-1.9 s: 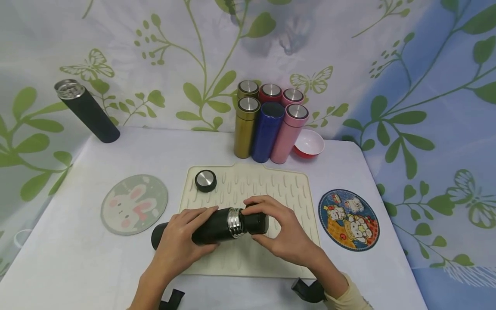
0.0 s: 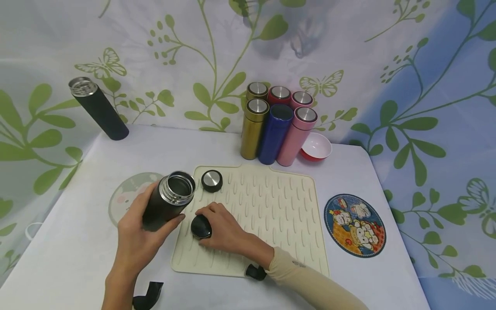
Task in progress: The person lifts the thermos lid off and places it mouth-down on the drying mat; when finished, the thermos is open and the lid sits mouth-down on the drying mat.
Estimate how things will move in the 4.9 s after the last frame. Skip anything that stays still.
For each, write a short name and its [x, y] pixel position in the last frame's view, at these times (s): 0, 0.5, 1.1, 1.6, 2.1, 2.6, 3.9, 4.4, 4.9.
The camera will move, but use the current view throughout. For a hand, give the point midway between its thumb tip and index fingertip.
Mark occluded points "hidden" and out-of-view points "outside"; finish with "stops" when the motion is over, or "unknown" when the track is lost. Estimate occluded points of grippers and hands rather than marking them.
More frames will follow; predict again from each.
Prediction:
black thermos body: [167, 202] [159, 199] [127, 180] [100, 159] [89, 140] [87, 131] [88, 129] stops
left hand: [173, 201] [166, 199] [129, 174] [98, 151] [86, 134] [84, 122] [82, 123] [115, 129] [190, 126]
right hand: [200, 229] [216, 226] [264, 230] [303, 240] [313, 261] [314, 264] [310, 257] stops

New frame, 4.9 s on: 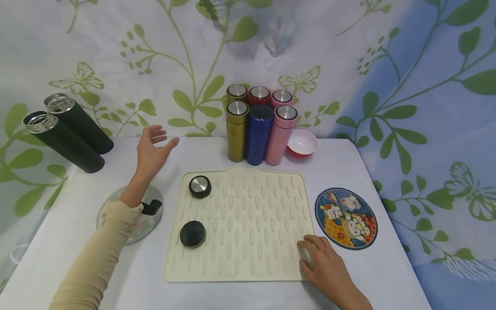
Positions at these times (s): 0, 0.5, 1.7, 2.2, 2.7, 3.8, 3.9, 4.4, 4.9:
gold thermos body: [236, 139] [236, 139] [235, 139] [231, 143] [221, 135] [196, 178] [194, 183] [194, 192] [192, 199]
gold thermos lid with steel top: [237, 111] [237, 111] [235, 113] [227, 120] [216, 103] [232, 168] [236, 176] [242, 192] [240, 198]
left hand: [171, 133] [208, 134] [237, 129] [235, 134] [226, 123] [216, 177] [217, 182] [221, 193] [219, 200]
right hand: [302, 255] [302, 255] [302, 256] [302, 256] [303, 256] [284, 230] [278, 221] [248, 190] [234, 201]

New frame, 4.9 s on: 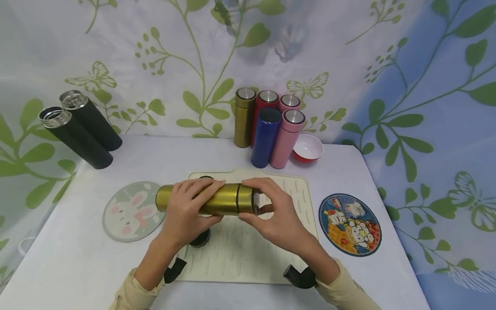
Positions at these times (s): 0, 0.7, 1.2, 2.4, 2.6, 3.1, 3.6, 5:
gold thermos body: [199, 198] [195, 205] [195, 207] [197, 207] [198, 209] [196, 211] [192, 211] [158, 195]
gold thermos lid with steel top: [248, 199] [243, 203] [243, 207] [242, 206] [243, 205] [240, 207] [239, 208] [245, 199]
left hand: [226, 200] [222, 206] [223, 208] [224, 208] [226, 210] [222, 212] [219, 213] [169, 200]
right hand: [242, 201] [239, 193] [236, 210] [235, 208] [238, 213] [237, 218] [229, 200] [239, 201]

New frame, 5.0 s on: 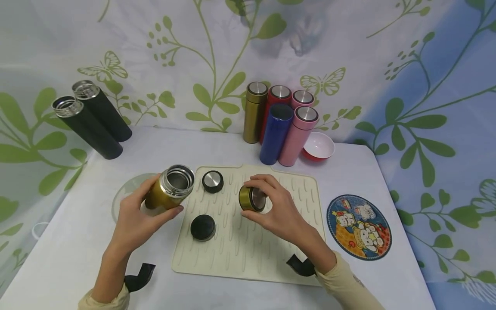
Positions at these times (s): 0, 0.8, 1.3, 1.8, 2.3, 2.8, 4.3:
gold thermos body: [167, 190] [149, 192] [145, 191] [136, 183] [137, 172] [134, 154] [130, 117]
gold thermos lid with steel top: [253, 198] [243, 184] [237, 182] stops
left hand: [178, 195] [159, 196] [154, 195] [145, 185] [142, 165] [134, 149] [124, 106]
right hand: [246, 200] [241, 185] [236, 183] [253, 186] [290, 207] [312, 230] [308, 247]

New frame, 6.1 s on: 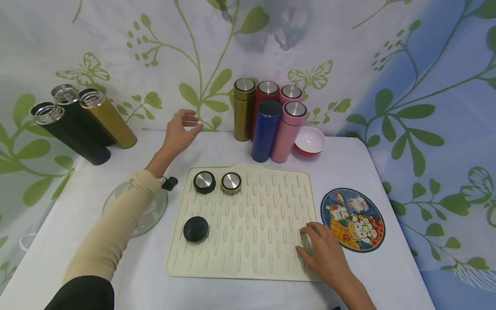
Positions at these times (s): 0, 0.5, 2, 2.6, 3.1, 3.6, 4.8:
gold thermos body: [243, 116] [243, 116] [230, 130] [216, 139] [204, 159] [199, 179] [195, 208]
gold thermos lid with steel top: [244, 87] [244, 87] [228, 103] [203, 98] [214, 130] [226, 169] [246, 213]
left hand: [201, 118] [232, 109] [236, 117] [218, 120] [215, 147] [216, 177] [229, 211]
right hand: [302, 243] [303, 242] [303, 244] [303, 244] [304, 240] [293, 219] [242, 210]

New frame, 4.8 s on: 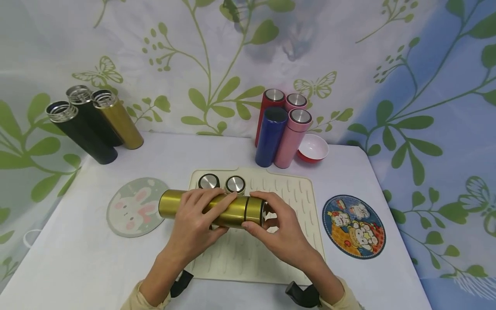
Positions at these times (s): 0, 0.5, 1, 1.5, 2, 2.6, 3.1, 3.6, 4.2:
gold thermos body: [203, 208] [200, 210] [195, 217] [197, 217] [197, 216] [197, 216] [198, 217] [196, 217] [193, 222]
gold thermos lid with steel top: [255, 212] [248, 213] [243, 218] [244, 217] [245, 218] [244, 214] [245, 216] stops
left hand: [236, 211] [231, 213] [227, 218] [229, 218] [229, 218] [229, 217] [229, 219] [228, 219] [225, 221]
right hand: [249, 210] [241, 218] [237, 218] [239, 221] [240, 218] [240, 213] [237, 217] [237, 219] [235, 227]

